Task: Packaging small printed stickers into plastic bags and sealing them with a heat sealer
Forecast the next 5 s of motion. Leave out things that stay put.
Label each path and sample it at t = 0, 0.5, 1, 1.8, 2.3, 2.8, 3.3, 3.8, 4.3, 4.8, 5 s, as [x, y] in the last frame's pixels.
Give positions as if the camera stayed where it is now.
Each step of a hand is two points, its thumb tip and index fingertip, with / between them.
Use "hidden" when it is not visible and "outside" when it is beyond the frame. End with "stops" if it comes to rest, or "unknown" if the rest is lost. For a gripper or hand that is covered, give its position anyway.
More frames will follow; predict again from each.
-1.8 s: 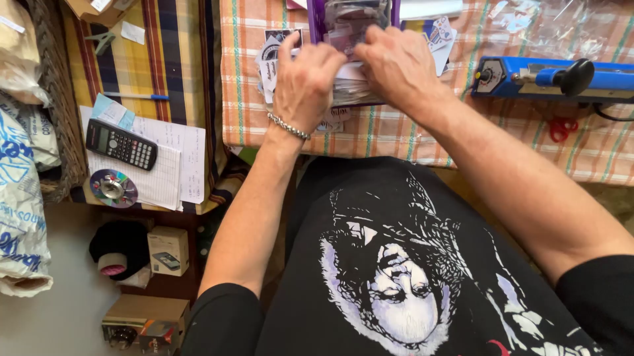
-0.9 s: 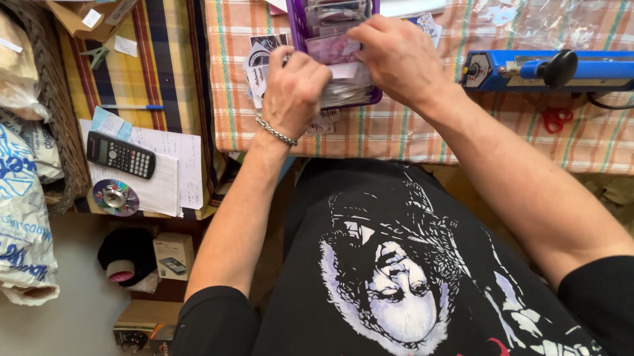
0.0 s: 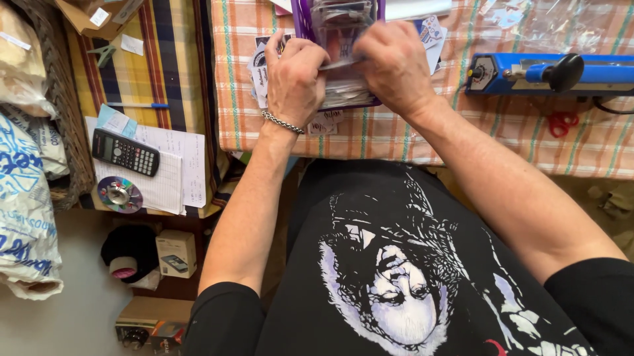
dark bagged sticker: hidden hidden hidden [351, 36] [339, 43] [347, 55] [347, 62] [339, 38] hidden hidden hidden
left hand: [318, 60]/[324, 63] [355, 70]/[340, 74] [330, 75]/[330, 89] [319, 65]/[327, 65] [311, 54]/[316, 53] [335, 61]/[339, 61] [327, 67]/[332, 71] [330, 55]/[325, 54] [315, 61]/[331, 24] [321, 53]/[324, 51] [320, 58]/[330, 62]
right hand: [354, 47]/[361, 54] [375, 48]/[363, 46] [360, 53]/[358, 68] [372, 40]/[379, 38] [365, 58]/[360, 32] [373, 53]/[353, 47] [372, 47]/[358, 51] [358, 44]/[359, 28] [368, 62]/[354, 45] [360, 66]/[361, 47] [362, 71]/[355, 27]

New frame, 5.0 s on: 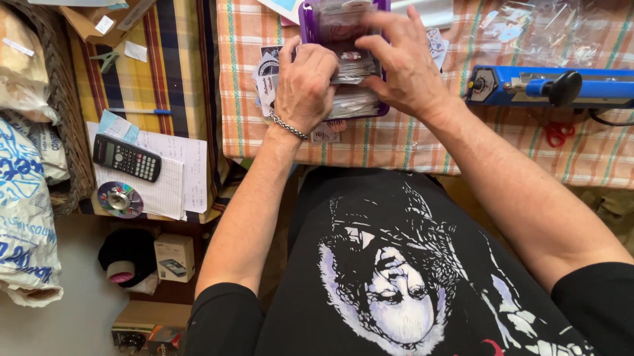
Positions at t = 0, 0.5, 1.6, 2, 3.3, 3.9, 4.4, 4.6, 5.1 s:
stack of bagged stickers: [350, 63] [348, 69] [351, 74] [351, 64] [341, 52] stops
small clear plastic bag: hidden hidden hidden hidden [425, 142] [431, 123] [505, 175] [515, 155] [537, 144]
left hand: [324, 69]/[334, 73] [331, 64]/[333, 48] [330, 78]/[339, 68] [339, 48]/[331, 26] [309, 83]/[298, 67] [414, 134]/[417, 130] [468, 161]/[479, 153] [491, 158]/[487, 149] [502, 137]/[496, 134]
right hand: [365, 82]/[360, 40] [357, 81]/[369, 60] unknown

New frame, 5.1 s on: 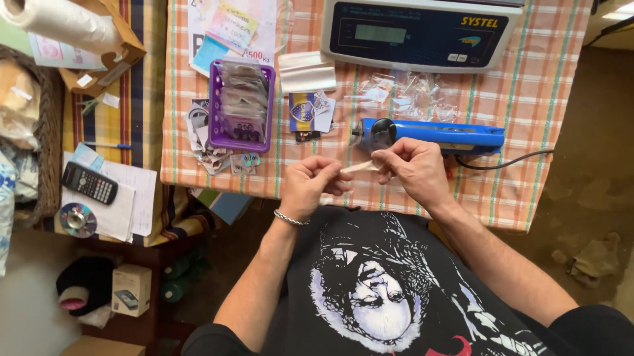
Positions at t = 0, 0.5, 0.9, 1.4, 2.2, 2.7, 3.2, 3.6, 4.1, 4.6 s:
small clear plastic bag: [359, 168] [349, 150] [342, 151] [354, 147] [346, 198] [380, 193] [392, 202] [388, 204] [399, 207] [379, 203]
blue and yellow CABJ sticker: [302, 112] [302, 112] [302, 112] [302, 112] [302, 112] [316, 119] [337, 130] [351, 160] [357, 168] [352, 168]
left hand: [338, 163]/[339, 162] [329, 156]/[331, 154] [321, 160]/[322, 174] [341, 167]/[344, 157] [334, 185]/[337, 186] [311, 102]/[312, 92] [328, 124]/[330, 142] [323, 151]/[330, 153] [327, 151]/[333, 162] [355, 178]/[347, 134]
right hand: [374, 151]/[375, 157] [374, 146]/[371, 147] [368, 149]/[367, 155] [364, 159]/[362, 158] [351, 190]/[357, 167] [384, 194]/[391, 185] [390, 179]/[386, 149] [368, 174]/[378, 189] [379, 185]/[388, 196] [375, 183]/[372, 182]

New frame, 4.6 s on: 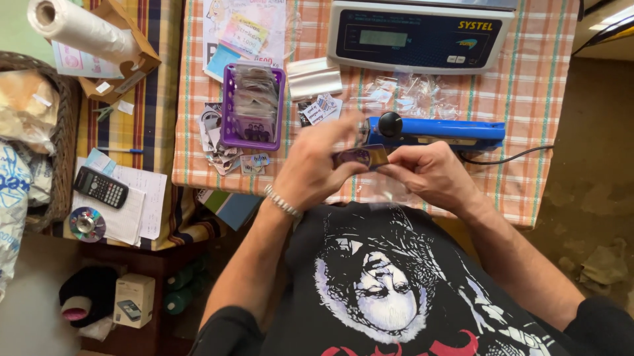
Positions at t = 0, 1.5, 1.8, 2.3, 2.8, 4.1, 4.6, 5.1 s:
small clear plastic bag: [388, 188] [409, 153] [415, 148] [414, 139] [418, 139] [417, 158] [411, 169] [402, 219]
blue and yellow CABJ sticker: [361, 157] [401, 134] [394, 121] [421, 99] [413, 122] [414, 163] [402, 168] [391, 215]
left hand: [366, 161]/[357, 119] [400, 132]/[400, 128] [381, 111]/[385, 105] [398, 97]/[387, 101] [401, 119]/[398, 95] [400, 157]/[384, 141] [401, 194]/[388, 179] [391, 219]/[389, 218]
right hand: [384, 169]/[381, 168] [413, 155]/[429, 112] [426, 140]/[446, 92] [431, 136]/[455, 95] [438, 126]/[455, 88] [443, 165]/[447, 137] [426, 188]/[435, 175] [436, 244]/[428, 206]

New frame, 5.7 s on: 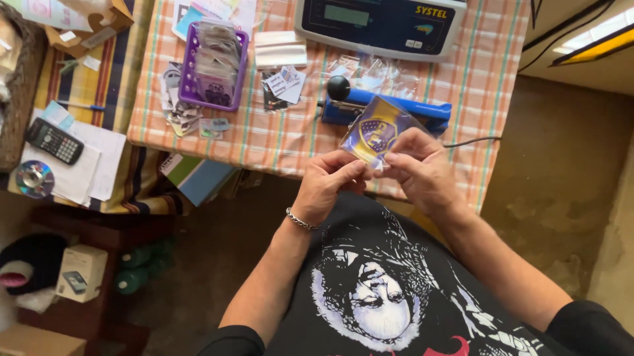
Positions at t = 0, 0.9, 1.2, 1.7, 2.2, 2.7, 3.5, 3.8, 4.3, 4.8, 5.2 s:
small clear plastic bag: [384, 135] [376, 135] [351, 125] [253, 113] [342, 122] [365, 118] [370, 121] [369, 121] [370, 122] [372, 123] [376, 135]
blue and yellow CABJ sticker: [377, 134] [363, 133] [340, 126] [253, 118] [342, 126] [363, 122] [368, 123] [368, 124] [368, 124] [370, 125] [374, 135]
left hand: [362, 165]/[362, 166] [344, 140]/[345, 139] [333, 129]/[330, 136] [256, 126]/[258, 135] [340, 136]/[341, 142] [361, 129]/[365, 139] [365, 132]/[369, 140] [358, 129]/[362, 138] [350, 125]/[355, 130] [352, 128]/[358, 132] [361, 144]/[366, 146]
right hand: [386, 155]/[391, 149] [379, 155]/[380, 153] [359, 136]/[359, 129] [348, 40]/[348, 36] [354, 84]/[347, 74] [334, 99]/[327, 89] [330, 102]/[326, 94] stops

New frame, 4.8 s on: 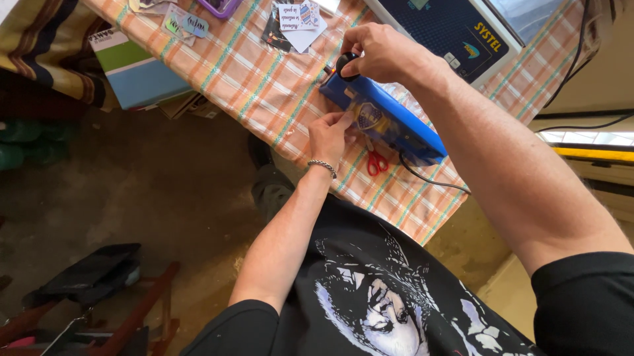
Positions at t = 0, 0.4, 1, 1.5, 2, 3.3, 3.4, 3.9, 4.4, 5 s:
small clear plastic bag: [374, 118] [370, 132] [297, 188] [294, 168] [285, 159] [271, 156] [270, 156] [263, 157] [268, 158] [273, 169]
blue and yellow CABJ sticker: [371, 119] [368, 131] [292, 187] [291, 167] [281, 158] [269, 156] [268, 155] [260, 157] [265, 158] [270, 169]
left hand: [351, 112]/[354, 120] [351, 134]/[354, 139] [278, 197]/[281, 197] [272, 174]/[275, 176] [261, 165]/[264, 166] [256, 165]/[258, 168] [255, 164]/[257, 167] [248, 168]/[248, 166] [252, 168]/[252, 167] [258, 179]/[258, 178]
right hand: [342, 71]/[345, 61] [343, 72]/[345, 59] [366, 63]/[364, 52] [372, 80]/[369, 81] [378, 81]/[376, 82] [404, 88]/[402, 112] [399, 77]/[397, 95] [362, 91]/[366, 82] [378, 84]/[380, 79] [369, 89]/[372, 85]

